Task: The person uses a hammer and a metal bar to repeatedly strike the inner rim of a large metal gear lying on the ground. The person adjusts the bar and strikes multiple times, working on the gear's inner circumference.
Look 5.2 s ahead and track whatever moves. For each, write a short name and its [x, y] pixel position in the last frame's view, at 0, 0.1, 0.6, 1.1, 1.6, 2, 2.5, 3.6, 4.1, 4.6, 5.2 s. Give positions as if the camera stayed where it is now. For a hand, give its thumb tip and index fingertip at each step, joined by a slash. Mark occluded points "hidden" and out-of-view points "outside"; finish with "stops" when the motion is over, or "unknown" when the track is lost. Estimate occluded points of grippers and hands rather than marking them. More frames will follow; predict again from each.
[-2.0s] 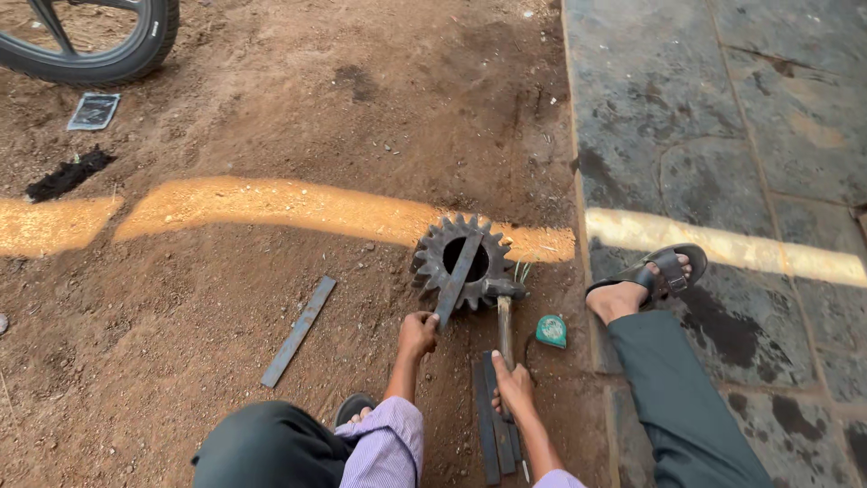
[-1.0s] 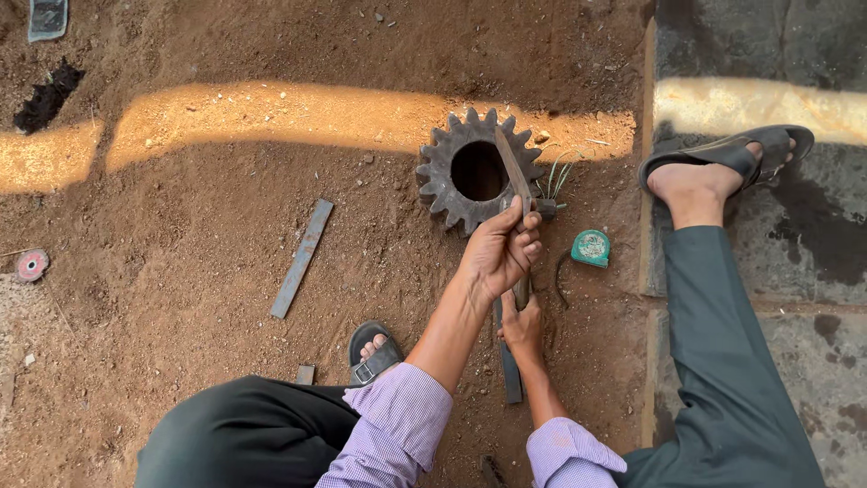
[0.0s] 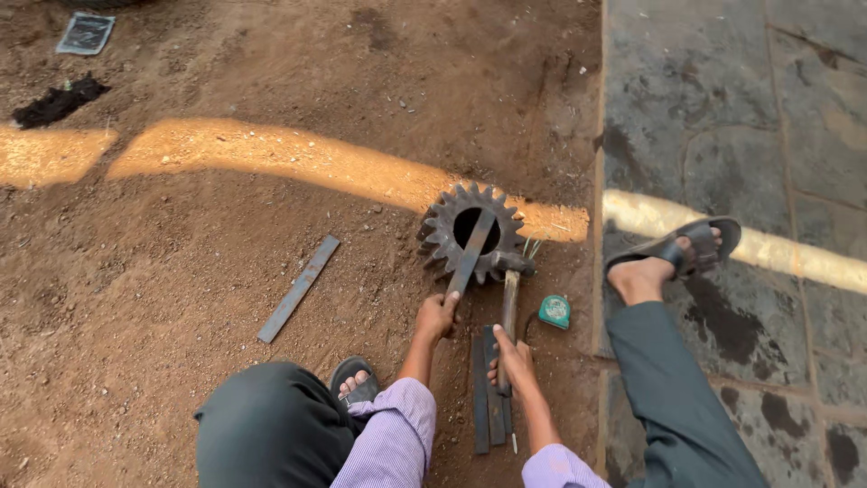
flat steel bar: [470, 255] [474, 260] [487, 258] [476, 253] [476, 255] [494, 250] [504, 242] [479, 263] [510, 243] [495, 238] [502, 239]
wooden-handled hammer: [508, 314] [505, 316] [553, 280] [539, 280] [515, 280] [507, 294] [507, 322] [514, 295] [508, 306] [521, 287] [518, 286]
left hand: [460, 285]/[458, 303] [463, 288]/[460, 304] [467, 287]/[463, 312] [459, 283]/[455, 309] [457, 285]/[448, 315] [480, 270]/[497, 288] [496, 256]/[515, 271] [458, 294]/[452, 314] [481, 234]/[509, 267] [466, 268]/[460, 268] [467, 272]/[466, 270]
right hand: [498, 326]/[495, 346] [501, 328]/[484, 346] [532, 327]/[518, 334] [517, 317]/[518, 326] [500, 319]/[507, 337] [493, 329]/[498, 343] [491, 333]/[496, 351] [499, 326]/[500, 345] [496, 328]/[495, 351] [512, 323]/[507, 335] [512, 322]/[516, 332]

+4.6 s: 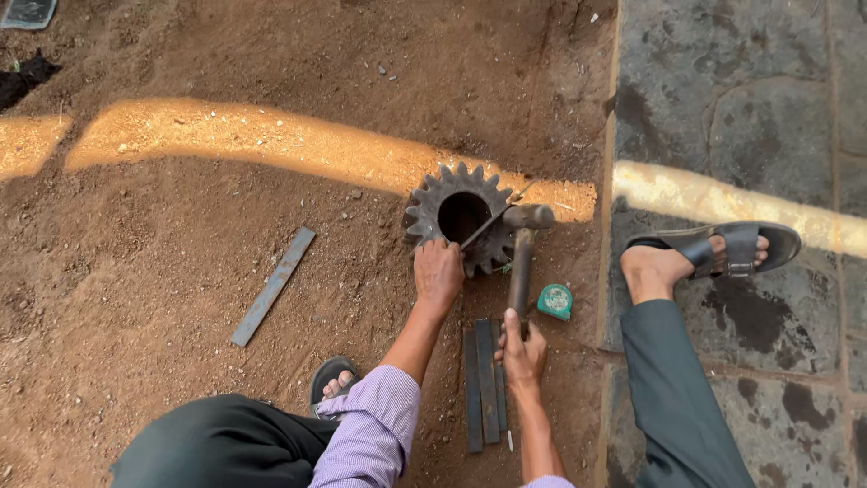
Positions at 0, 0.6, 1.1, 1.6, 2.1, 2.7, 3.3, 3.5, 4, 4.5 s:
flat steel bar: [493, 218] [499, 220] [481, 230] [482, 238] [474, 231] [463, 228] [470, 230] [465, 226] [497, 213] [492, 215]
wooden-handled hammer: [522, 271] [518, 272] [863, 325] [603, 260] outside outside [557, 275] [510, 313] [526, 289] [499, 290]
left hand: [461, 252]/[455, 252] [461, 257]/[461, 254] [437, 277]/[441, 273] [443, 283]/[443, 277] [428, 280]/[432, 278] [419, 271]/[421, 271] [431, 274]/[430, 269] [449, 274]/[441, 273] [455, 208]/[497, 237] [454, 216]/[487, 247]
right hand: [511, 311]/[506, 322] [510, 312]/[515, 321] [855, 358]/[794, 304] [575, 316]/[563, 333] [786, 316]/[741, 282] [862, 359]/[780, 332] [515, 311]/[515, 327] [497, 340]/[505, 360] [500, 330]/[506, 347] [479, 330]/[485, 336]

